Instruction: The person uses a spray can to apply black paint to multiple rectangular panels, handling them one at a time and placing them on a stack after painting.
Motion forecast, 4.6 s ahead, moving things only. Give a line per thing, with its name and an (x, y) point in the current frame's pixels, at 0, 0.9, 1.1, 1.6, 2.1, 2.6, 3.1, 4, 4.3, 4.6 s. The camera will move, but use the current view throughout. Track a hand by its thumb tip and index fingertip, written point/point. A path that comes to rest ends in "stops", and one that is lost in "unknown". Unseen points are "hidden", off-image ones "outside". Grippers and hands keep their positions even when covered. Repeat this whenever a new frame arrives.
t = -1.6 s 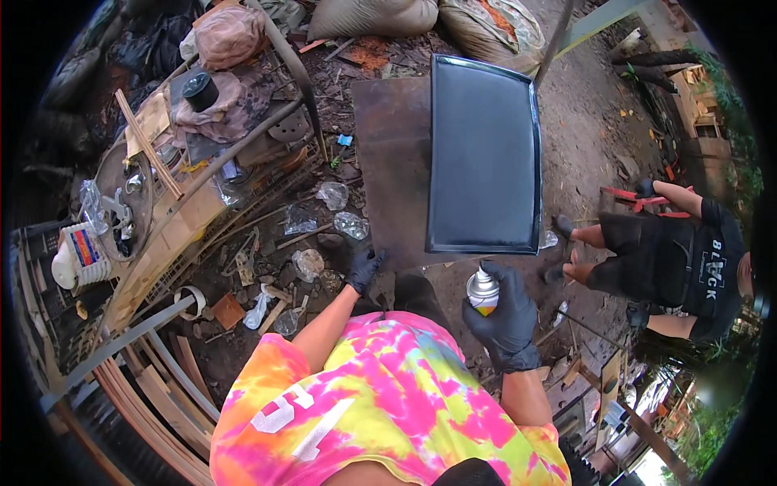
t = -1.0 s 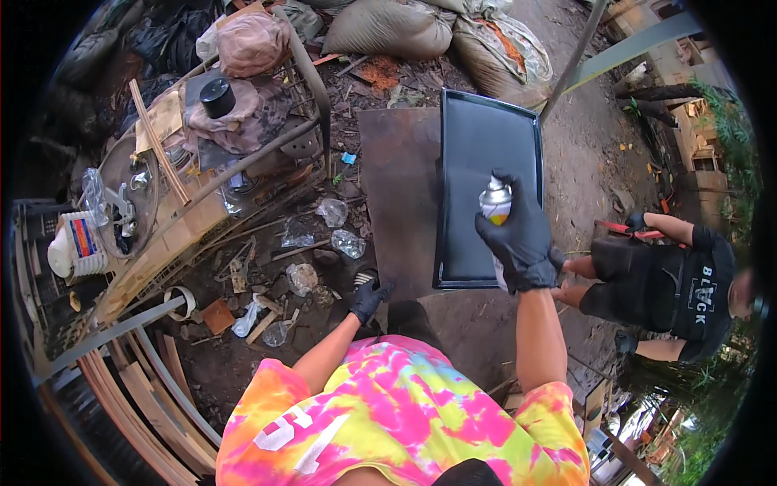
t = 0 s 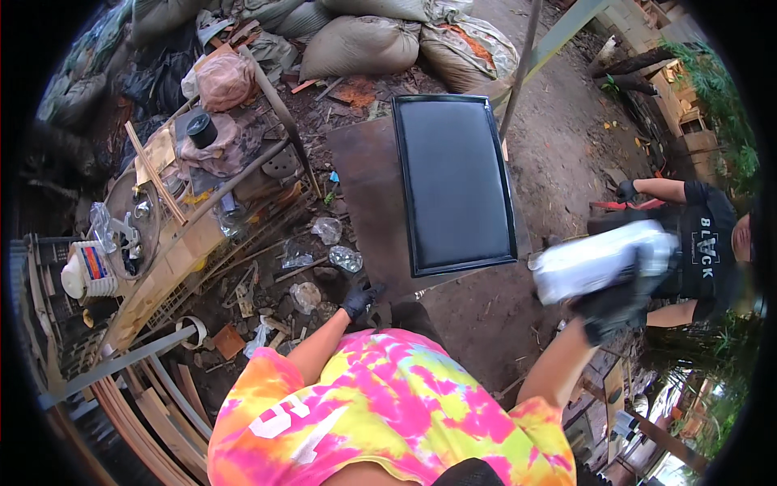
spray paint can: (601, 261) (490, 273) (473, 225) (426, 115) (473, 270) (460, 279) (440, 223) (477, 295) (474, 303) (479, 251)
black rectangular panel: (453, 182) (456, 183) (455, 182) (459, 194) (457, 176) (463, 175) (465, 182) (466, 182) (467, 179) (469, 174)
brown square turntable board: (407, 204) (407, 217) (410, 216) (411, 213) (421, 215) (422, 213) (418, 208) (417, 200) stops
left hand: (380, 284)/(382, 280) (406, 303)/(401, 303) (410, 302)/(404, 304) (387, 258)/(385, 255) (414, 280)/(412, 271) (384, 287)/(383, 283) (403, 291)/(398, 290) (392, 271)/(394, 276) (370, 267)/(373, 268) (387, 279)/(391, 281)
right hand: (634, 250)/(658, 235) (480, 275)/(487, 241) (465, 230)/(468, 191) (405, 112)/(412, 76) (454, 267)/(476, 224) (447, 281)/(456, 243) (428, 224)/(434, 189) (457, 292)/(482, 255) (460, 303)/(478, 268) (464, 249)/(480, 215)

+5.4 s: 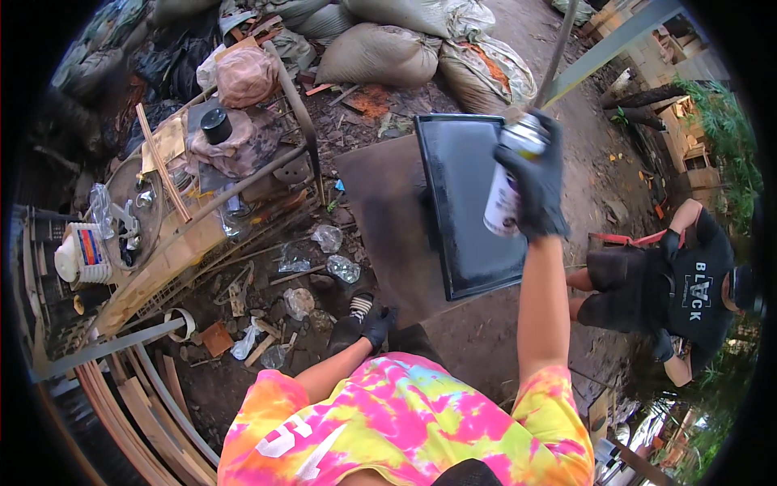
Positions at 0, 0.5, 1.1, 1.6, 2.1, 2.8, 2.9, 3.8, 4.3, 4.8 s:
spray paint can: (512, 174) (485, 315) (477, 323) (475, 310) (437, 188) (435, 188) (436, 182) (545, 342) (479, 403) (536, 321)
black rectangular panel: (477, 204) (466, 191) (459, 196) (462, 203) (464, 206) (463, 198) (462, 198) (453, 185) (443, 191) (441, 194)
brown square turntable board: (425, 225) (427, 228) (446, 233) (428, 225) (417, 223) (420, 224) (419, 223) (422, 228) (431, 217) (429, 221)
left hand: (394, 304)/(396, 307) (411, 294)/(409, 283) (399, 287)/(376, 271) (415, 293)/(395, 271) (420, 297)/(394, 273) (410, 292)/(381, 268) (408, 293)/(381, 269) (324, 245)/(309, 239) (347, 283)/(357, 288) (324, 235)/(323, 235)
right hand: (503, 147)/(528, 115) (469, 304)/(496, 270) (459, 321)/(484, 285) (463, 308)/(475, 278) (424, 192)/(430, 152) (426, 200)/(439, 162) (424, 189)/(439, 151) (563, 324)/(579, 317) (470, 391)/(487, 385) (544, 300)/(568, 290)

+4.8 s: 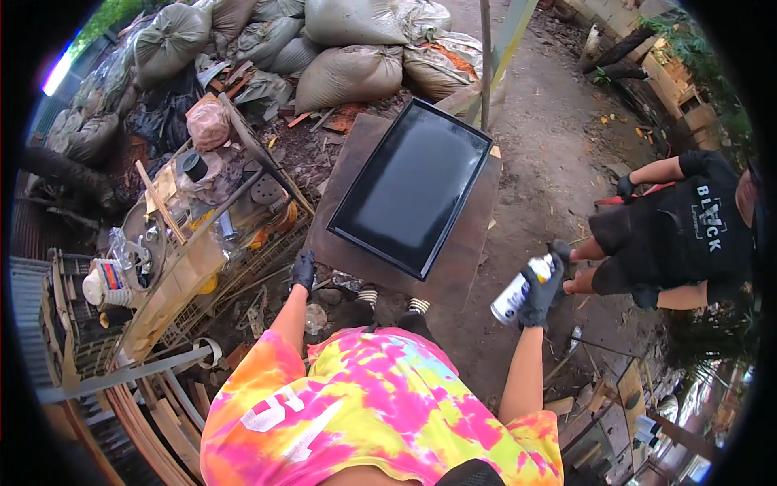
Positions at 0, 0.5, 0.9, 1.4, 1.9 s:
spray paint can: (520, 292) (495, 182) (483, 191) (421, 228) (433, 212)
black rectangular panel: (413, 188) (424, 196) (420, 201) (429, 198) (427, 199)
left hand: (310, 245)/(312, 247) (321, 227)/(312, 218) stops
right hand: (523, 267)/(550, 252) (480, 156)/(500, 131) (465, 166)/(483, 140) (404, 212)/(414, 177) (418, 195)/(433, 165)

